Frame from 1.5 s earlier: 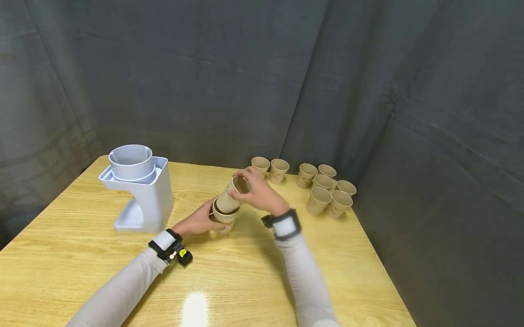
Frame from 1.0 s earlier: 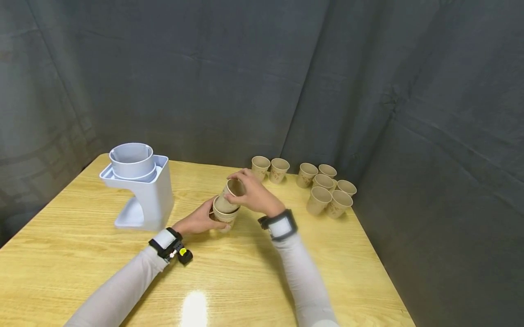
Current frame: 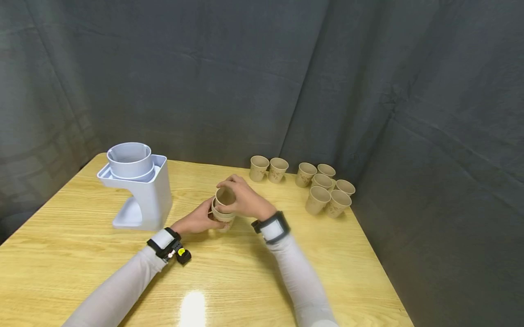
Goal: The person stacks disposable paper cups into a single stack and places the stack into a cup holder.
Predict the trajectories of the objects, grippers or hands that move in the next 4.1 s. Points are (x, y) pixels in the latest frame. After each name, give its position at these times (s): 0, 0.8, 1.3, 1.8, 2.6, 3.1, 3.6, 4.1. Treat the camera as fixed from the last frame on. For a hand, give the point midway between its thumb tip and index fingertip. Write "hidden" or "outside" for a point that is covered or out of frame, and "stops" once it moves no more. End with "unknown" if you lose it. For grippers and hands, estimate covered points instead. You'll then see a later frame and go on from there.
brown paper cup: (318, 200) (318, 200) (318, 200) (318, 200) (315, 201) (314, 201) (310, 198) (295, 191)
right hand: (217, 199) (215, 205) (227, 190) (269, 175) (314, 190) (316, 191) (312, 189) (296, 184)

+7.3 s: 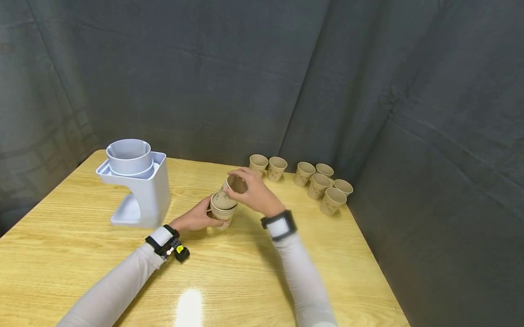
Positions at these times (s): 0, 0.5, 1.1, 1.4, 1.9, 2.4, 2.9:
brown paper cup: (230, 193) (228, 195) (223, 202) stops
right hand: (227, 183) (221, 189) (215, 199) (215, 200) (214, 200) (228, 188) (269, 177)

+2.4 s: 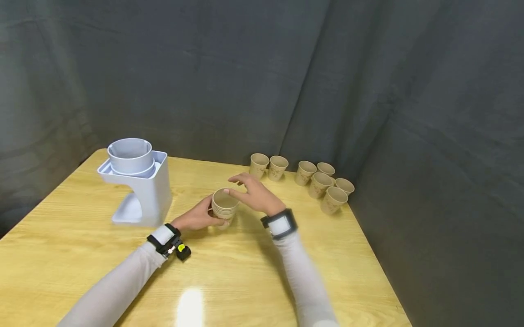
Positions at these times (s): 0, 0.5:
right hand: (229, 187) (270, 176)

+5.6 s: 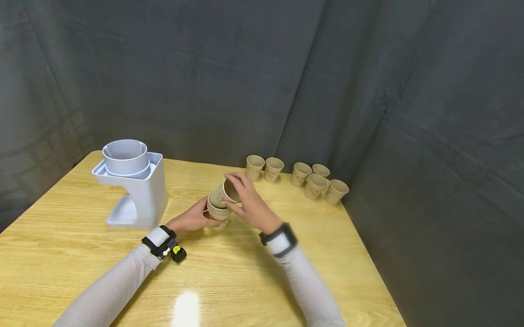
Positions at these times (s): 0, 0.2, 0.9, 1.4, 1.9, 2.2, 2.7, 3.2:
brown paper cup: (224, 193) (223, 194) (220, 197) (216, 202) (217, 202) stops
right hand: (224, 189) (222, 190) (215, 194) (211, 199) (210, 199) (217, 190) (239, 167) (247, 159)

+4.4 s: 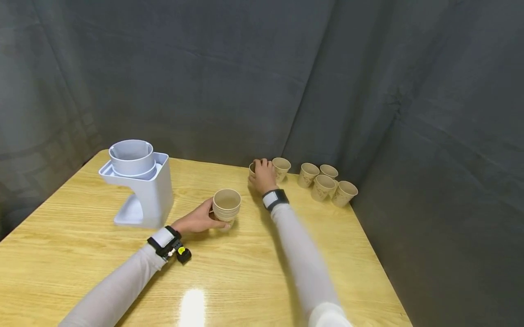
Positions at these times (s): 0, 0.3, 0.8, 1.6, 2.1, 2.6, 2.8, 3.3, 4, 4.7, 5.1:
brown paper cup: (255, 174) (250, 181) (249, 192) (253, 203) (258, 186) (248, 184) (241, 187) (234, 191) (233, 193) (230, 194) (229, 196)
right hand: (254, 169) (249, 175) (246, 189) (249, 197) (257, 177) (247, 178) (240, 181) (232, 186) (226, 186) (223, 189) (222, 192)

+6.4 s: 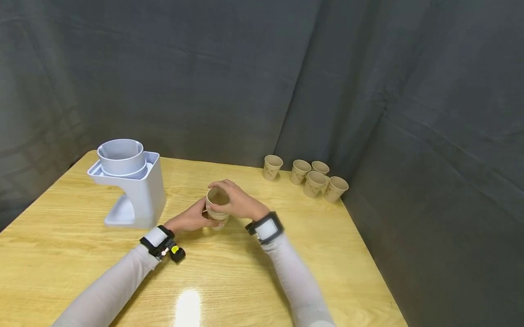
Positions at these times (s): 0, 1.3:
right hand: (209, 199) (262, 160)

